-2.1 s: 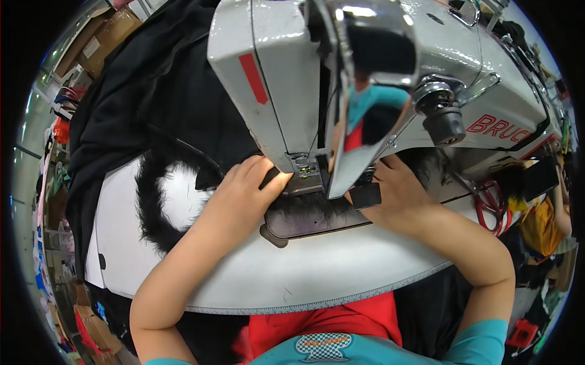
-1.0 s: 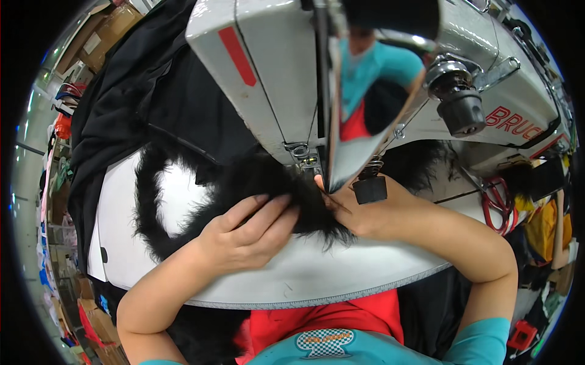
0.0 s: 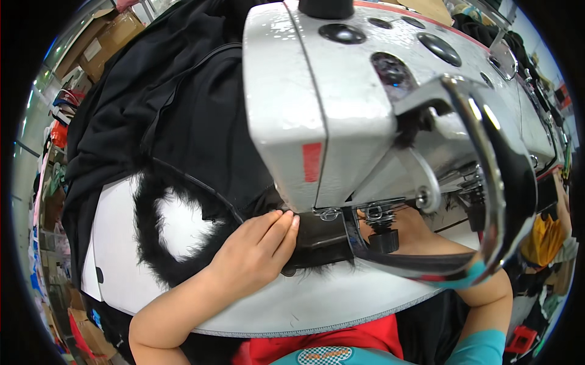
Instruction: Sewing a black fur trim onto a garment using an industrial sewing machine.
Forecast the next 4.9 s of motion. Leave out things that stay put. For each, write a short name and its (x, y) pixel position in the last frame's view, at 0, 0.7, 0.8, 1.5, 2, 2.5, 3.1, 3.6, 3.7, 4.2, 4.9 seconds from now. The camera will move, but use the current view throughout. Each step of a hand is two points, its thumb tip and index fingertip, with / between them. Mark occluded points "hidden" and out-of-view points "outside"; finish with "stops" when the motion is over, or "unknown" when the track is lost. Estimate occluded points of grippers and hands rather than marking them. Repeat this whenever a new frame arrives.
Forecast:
black fur trim strip: (187, 266) (189, 261) (191, 262) (189, 261) (196, 256) (191, 258) (189, 255) (188, 255) (187, 256) (189, 254) (190, 250)
black garment: (192, 123) (194, 123) (194, 121) (192, 123) (181, 109) (193, 125) (186, 120) stops
left hand: (278, 246)/(291, 220) (287, 241)/(297, 220) (283, 247)/(296, 223) (287, 239)/(296, 220) (297, 241)/(307, 225) (290, 239)/(300, 224) (292, 233)/(300, 219) (284, 232)/(296, 217) (284, 232)/(296, 217) (289, 226)/(297, 213) (291, 234)/(305, 213)
right hand: (370, 239)/(358, 224) (371, 243)/(355, 230) (374, 246)/(357, 231) (350, 238)/(341, 223) (373, 228)/(369, 219) (350, 221)/(328, 223) (352, 220)/(347, 215) (348, 222)/(345, 220) (348, 221)/(344, 220) (351, 222)/(350, 224) (370, 222)/(364, 209)

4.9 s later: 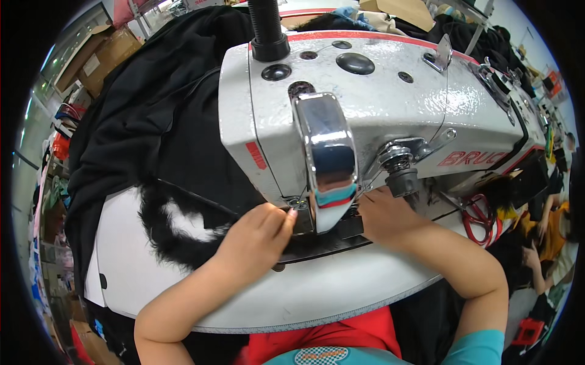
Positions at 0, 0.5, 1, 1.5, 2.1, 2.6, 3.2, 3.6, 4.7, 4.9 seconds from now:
left hand: (279, 234)/(290, 214) (267, 231)/(273, 219) (275, 250)/(286, 230) (262, 237)/(274, 217) (270, 240)/(276, 225) (277, 235)/(281, 222) (278, 232)/(283, 221) (278, 232)/(281, 222) (282, 240)/(297, 216) (281, 242)/(293, 217)
right hand: (353, 221)/(346, 209) (335, 224)/(340, 217) (355, 244)/(341, 228) (328, 236)/(327, 230) (325, 251)/(306, 237) (337, 217)/(326, 207) (347, 223)/(343, 213) (337, 217)/(337, 212) (357, 231)/(338, 211) (346, 231)/(340, 223)

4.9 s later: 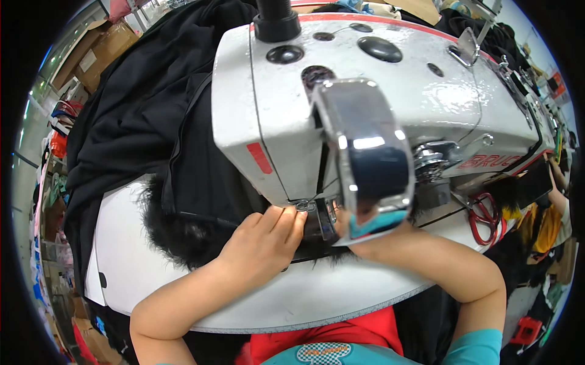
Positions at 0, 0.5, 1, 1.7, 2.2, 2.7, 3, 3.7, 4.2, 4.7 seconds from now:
black fur trim strip: (187, 243) (186, 243) (183, 239) (185, 238) (181, 237) (182, 243) (184, 240) (184, 241) (180, 239) (175, 228)
black garment: (175, 131) (171, 133) (173, 131) (175, 131) (187, 129) (178, 133) (176, 130) (177, 130) (164, 127) (167, 125)
left hand: (285, 240)/(298, 215) (275, 244)/(288, 223) (271, 242)/(284, 221) (278, 233)/(290, 219) (285, 211)/(292, 198) (279, 237)/(290, 220) (282, 233)/(294, 219) (284, 227)/(293, 215) (281, 230)/(285, 223) (262, 226)/(271, 209)
right hand: (352, 229)/(346, 220) (351, 230)/(346, 224) (339, 239)/(335, 234) (353, 223)/(352, 219) (356, 208)/(342, 190) (347, 221)/(329, 210) (335, 234)/(323, 223) (326, 213)/(324, 208) (323, 220)/(319, 216) (341, 220)/(340, 209)

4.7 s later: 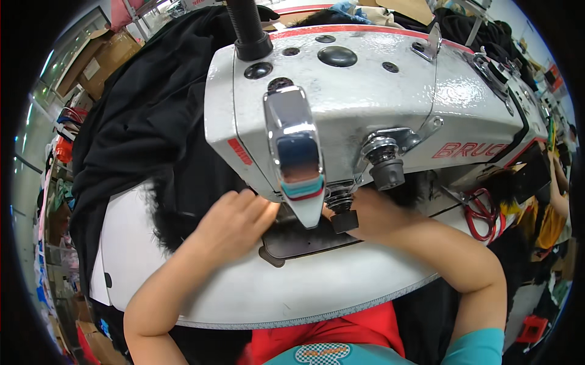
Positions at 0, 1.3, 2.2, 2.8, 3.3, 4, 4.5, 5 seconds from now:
black fur trim strip: (176, 226) (176, 230) (186, 246) (186, 245) (187, 245) (189, 244) (190, 244) (174, 234)
black garment: (169, 130) (170, 136) (173, 130) (177, 134) (182, 130) (185, 131) (174, 129) (131, 121)
left hand: (260, 224)/(267, 208) (269, 205)/(274, 197) (280, 231)/(290, 209) (278, 225)/(289, 208) (278, 229)/(287, 209) (286, 228)/(290, 217) (281, 230)/(288, 215) (283, 224)/(285, 212)
right hand: (337, 218)/(335, 208) (340, 215)/(326, 192) (336, 217)/(339, 210) (353, 214)/(352, 210) (336, 225)/(337, 213) (336, 216)/(331, 211) (349, 216)/(350, 213) (336, 219)/(340, 221)

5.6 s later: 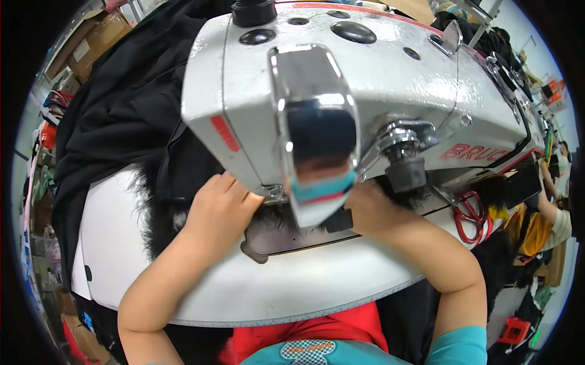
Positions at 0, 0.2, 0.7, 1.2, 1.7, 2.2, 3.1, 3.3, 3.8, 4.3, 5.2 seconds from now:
black fur trim strip: (165, 224) (167, 231) (166, 228) (168, 236) (201, 246) (170, 219) (175, 222) (176, 222) (181, 220) (178, 219) (187, 218)
black garment: (144, 117) (154, 106) (154, 106) (158, 106) (162, 122) (156, 116) (149, 103) (135, 100) (142, 100) (120, 108) (147, 103)
left hand: (247, 209)/(251, 202) (255, 220)/(264, 202) (255, 228)/(266, 207) (245, 219)/(259, 198) (253, 201)/(263, 176) (254, 215)/(261, 201) (260, 217)/(267, 205) (262, 220)/(270, 209) (268, 217)/(271, 211) (287, 202)/(278, 200) (258, 220)/(270, 197)
right hand: (325, 201)/(331, 203) (327, 204)/(331, 203) (303, 219)/(294, 207) (322, 217)/(324, 210) (320, 187)/(315, 179) (314, 207)/(302, 196) (323, 215)/(326, 211) (320, 216)/(320, 212) (315, 213)/(321, 207) (319, 214)/(321, 210) (331, 211)/(329, 206)

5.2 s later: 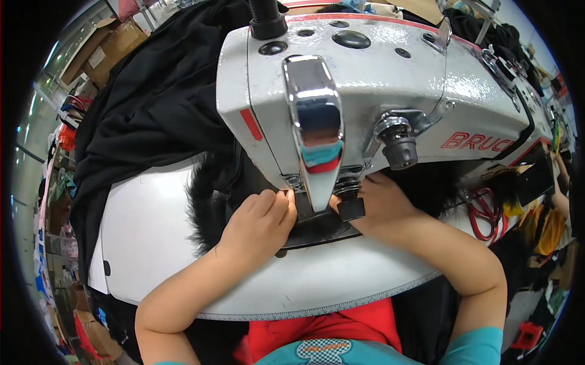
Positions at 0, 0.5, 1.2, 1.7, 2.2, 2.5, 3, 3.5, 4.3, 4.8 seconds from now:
black fur trim strip: (208, 214) (206, 211) (205, 193) (207, 184) (205, 224) (204, 212) (208, 212) (210, 211) (207, 202) (218, 204)
black garment: (169, 108) (164, 108) (150, 110) (150, 107) (167, 109) (170, 105) (177, 110) (178, 107) (167, 104) (172, 107)
left hand: (276, 217)/(288, 195) (275, 218)/(285, 203) (262, 214)/(281, 198) (271, 214)/(286, 188) (282, 225)/(290, 201) (284, 221)/(292, 197) (283, 220)/(290, 205) (287, 218)/(292, 206) (270, 209)/(277, 198) (286, 219)/(300, 198)
right hand: (346, 209)/(344, 203) (343, 207)/(346, 206) (342, 209)/(330, 200) (337, 203)/(335, 198) (328, 219)/(322, 211) (339, 212)/(346, 209) (353, 203)/(336, 193) (352, 208)/(346, 193) (340, 199)/(339, 187) (345, 209)/(344, 202)

